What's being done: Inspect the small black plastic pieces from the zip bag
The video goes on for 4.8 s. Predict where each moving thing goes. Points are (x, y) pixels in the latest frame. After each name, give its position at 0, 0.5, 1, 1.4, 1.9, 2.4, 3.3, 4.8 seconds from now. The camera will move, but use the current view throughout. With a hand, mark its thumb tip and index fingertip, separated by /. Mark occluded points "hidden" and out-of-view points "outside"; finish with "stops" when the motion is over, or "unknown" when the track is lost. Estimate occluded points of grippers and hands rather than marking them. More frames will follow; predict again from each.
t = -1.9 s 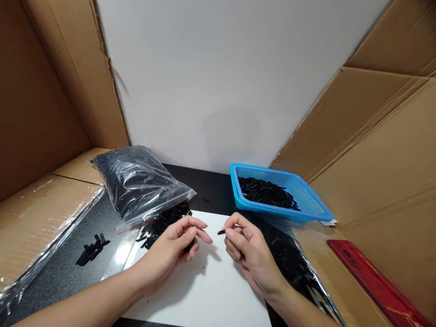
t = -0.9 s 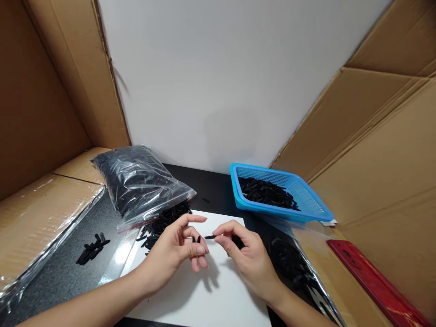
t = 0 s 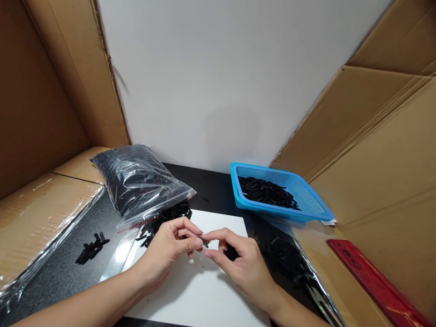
bunch of black plastic pieces: (231, 253) (239, 247) (241, 240) (241, 249) (238, 242) (242, 245) (239, 242) (238, 238)
handful of black plastic pieces: hidden hidden hidden hidden hidden hidden (181, 238) (180, 250)
small black plastic piece: (205, 243) (210, 235) (213, 232) hidden hidden hidden hidden hidden
small black plastic piece: hidden (187, 236) (200, 232) (206, 235) (211, 236) (211, 238) (211, 239) (210, 235)
left hand: (210, 241)/(201, 237) (201, 242)/(205, 219) (206, 229)/(205, 228) (207, 233)/(209, 221) (204, 244)/(203, 241) (197, 240)/(190, 241) (186, 204)/(179, 226) (199, 228)/(199, 230)
right hand: (206, 248)/(204, 240) (214, 236)/(209, 238) (218, 230)/(219, 239) (227, 220)/(233, 240) (214, 235)/(208, 234) (215, 238)/(209, 236) (215, 236)/(211, 241) (213, 231)/(213, 234)

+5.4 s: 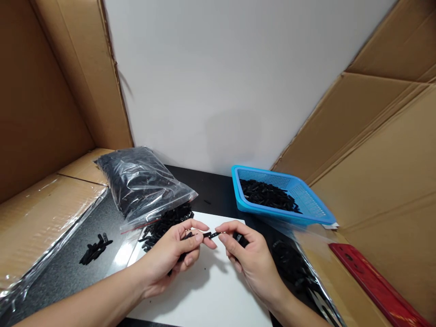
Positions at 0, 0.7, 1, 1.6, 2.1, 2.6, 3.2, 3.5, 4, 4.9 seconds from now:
bunch of black plastic pieces: (241, 240) (237, 244) (239, 241) (240, 240) (243, 251) (239, 242) (240, 242) (240, 243) (245, 247) (241, 240)
handful of black plastic pieces: (183, 253) (186, 240) (183, 255) (189, 250) (188, 260) (178, 247) (182, 264) (181, 262) (184, 246) (187, 257)
small black plastic piece: (206, 235) (212, 237) (214, 237) (216, 237) hidden hidden hidden hidden hidden hidden
left hand: (209, 232)/(207, 233) (211, 233)/(209, 242) (208, 238)/(210, 230) (213, 236)/(204, 247) (212, 234)/(204, 249) (198, 226)/(197, 237) (213, 241)/(207, 247) (211, 232)/(210, 238) (215, 238)/(208, 243) (209, 232)/(208, 240)
right hand: (217, 232)/(216, 234) (214, 238)/(211, 237) (218, 233)/(217, 239) (219, 233)/(221, 241) (229, 223)/(233, 242) (215, 237)/(213, 240) (218, 234)/(222, 246) (217, 236)/(222, 247) (235, 220)/(235, 238) (220, 231)/(222, 242)

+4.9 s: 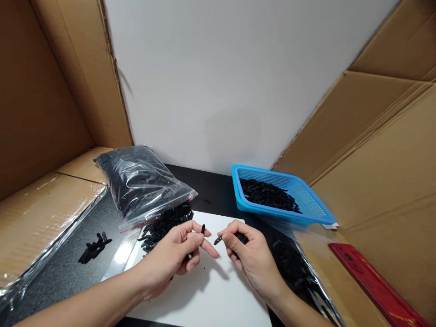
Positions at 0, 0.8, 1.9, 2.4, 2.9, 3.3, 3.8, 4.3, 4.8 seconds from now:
bunch of black plastic pieces: (241, 240) (237, 241) (241, 254) (227, 262) (238, 254) (243, 246) (243, 242) (245, 255) (238, 254)
handful of black plastic pieces: (186, 257) (185, 263) (184, 253) (186, 262) (178, 263) (185, 256) hidden hidden hidden
small black plastic piece: hidden hidden hidden (202, 252) (208, 242) (213, 236) (216, 237) hidden hidden
small black plastic piece: hidden hidden hidden hidden hidden hidden (201, 251) (207, 245) (209, 244)
left hand: (209, 231)/(208, 239) (208, 235)/(207, 254) (196, 243)/(209, 227) (198, 252)/(202, 218) (205, 228)/(205, 216) (200, 253)/(205, 240) (204, 229)/(202, 250) (207, 233)/(205, 241) (209, 241)/(212, 230)
right hand: (220, 230)/(222, 242) (214, 236)/(211, 238) (226, 226)/(228, 244) (205, 256)/(190, 244) (214, 244)/(207, 243) (220, 236)/(214, 238) (220, 231)/(225, 247) (229, 225)/(235, 245) (214, 244)/(210, 246)

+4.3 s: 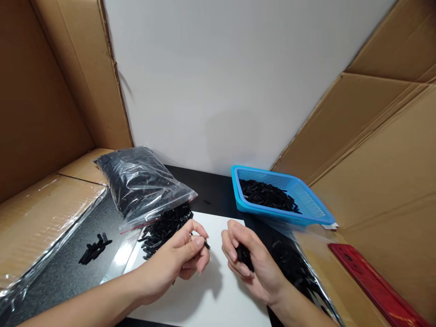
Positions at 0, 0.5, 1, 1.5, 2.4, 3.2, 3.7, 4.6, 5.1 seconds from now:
bunch of black plastic pieces: (244, 255) (237, 254) (240, 248) (241, 243) (233, 253) (243, 246) (252, 242) (245, 242) (249, 247)
small black plastic piece: (206, 245) (208, 244) (211, 242) (214, 237) hidden hidden hidden hidden hidden
small black plastic piece: hidden hidden hidden hidden (200, 250) (211, 238) (217, 233) (215, 234) (221, 239)
left hand: (207, 234)/(204, 242) (208, 242)/(211, 231) (206, 242)/(211, 226) (206, 239)/(209, 240) (210, 257)/(212, 224) (166, 202)/(169, 195) (180, 217)/(181, 222) (178, 214)/(183, 224) (206, 238)/(205, 250)
right hand: (228, 226)/(234, 245) (213, 244)/(210, 246) (216, 239)/(215, 248) (218, 234)/(225, 250) (210, 244)/(205, 252) (217, 237)/(214, 241) (224, 231)/(220, 235) (221, 228)/(220, 241) (226, 232)/(232, 249)

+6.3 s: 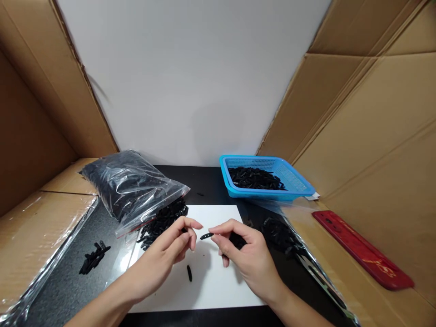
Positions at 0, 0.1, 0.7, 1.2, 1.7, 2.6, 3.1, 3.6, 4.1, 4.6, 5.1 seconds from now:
bunch of black plastic pieces: (237, 241) (236, 241) (232, 235) (232, 235) (232, 235) (239, 234) (222, 256) (217, 260) (233, 251) (237, 252) (238, 248)
small black plastic piece: hidden hidden (192, 232) (198, 232) (202, 234) (213, 230) hidden hidden hidden hidden hidden
small black plastic piece: hidden hidden hidden hidden hidden hidden (189, 253) (191, 252) (204, 244) stops
left hand: (196, 230)/(202, 234) (193, 226)/(199, 224) (194, 221)/(188, 238) (199, 226)/(200, 228) (203, 233)/(198, 236) (197, 235)/(198, 225) (185, 246)/(186, 211) (188, 246)/(184, 212) (203, 244)/(199, 246) (210, 239)/(208, 256) (200, 230)/(205, 239)
right hand: (210, 234)/(207, 236) (211, 234)/(208, 237) (212, 228)/(215, 238) (211, 226)/(220, 240) (214, 227)/(219, 234) (225, 230)/(220, 234) (199, 253)/(197, 250) (195, 256)/(189, 254) (209, 244)/(208, 247) (214, 244)/(209, 249) (214, 242)/(211, 245)

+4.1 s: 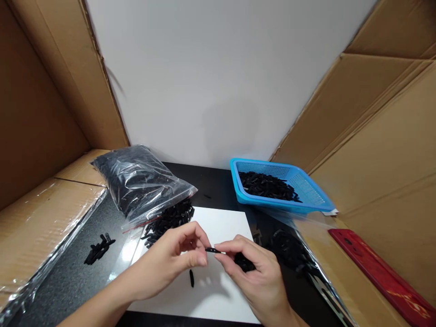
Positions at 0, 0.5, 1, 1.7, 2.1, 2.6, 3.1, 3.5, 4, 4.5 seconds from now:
bunch of black plastic pieces: (244, 263) (248, 264) (250, 261) (255, 253) (254, 252) (243, 247) (247, 248) (248, 250) (241, 259) (240, 255)
small black plastic piece: (212, 250) (216, 253) (215, 250) (222, 242) (233, 238) hidden hidden hidden hidden hidden
small black plastic piece: (191, 278) (191, 278) (191, 278) (198, 275) (211, 237) (213, 242) (218, 243) (219, 244) (215, 252) (215, 255)
left hand: (212, 251)/(207, 252) (219, 247)/(216, 264) (209, 235)/(213, 245) (192, 264)/(195, 277) (211, 237)/(211, 240) (212, 240)/(207, 240) (183, 243)/(193, 245) (190, 238)/(195, 244) (223, 248)/(215, 272) (222, 250)/(219, 273)
right hand: (218, 251)/(216, 254) (222, 251)/(217, 257) (223, 250)/(220, 253) (228, 241)/(226, 248) (237, 231)/(238, 243) (220, 241)/(218, 235) (223, 238)/(226, 249) (224, 239)/(228, 250) (216, 249)/(218, 267) (215, 247)/(211, 255)

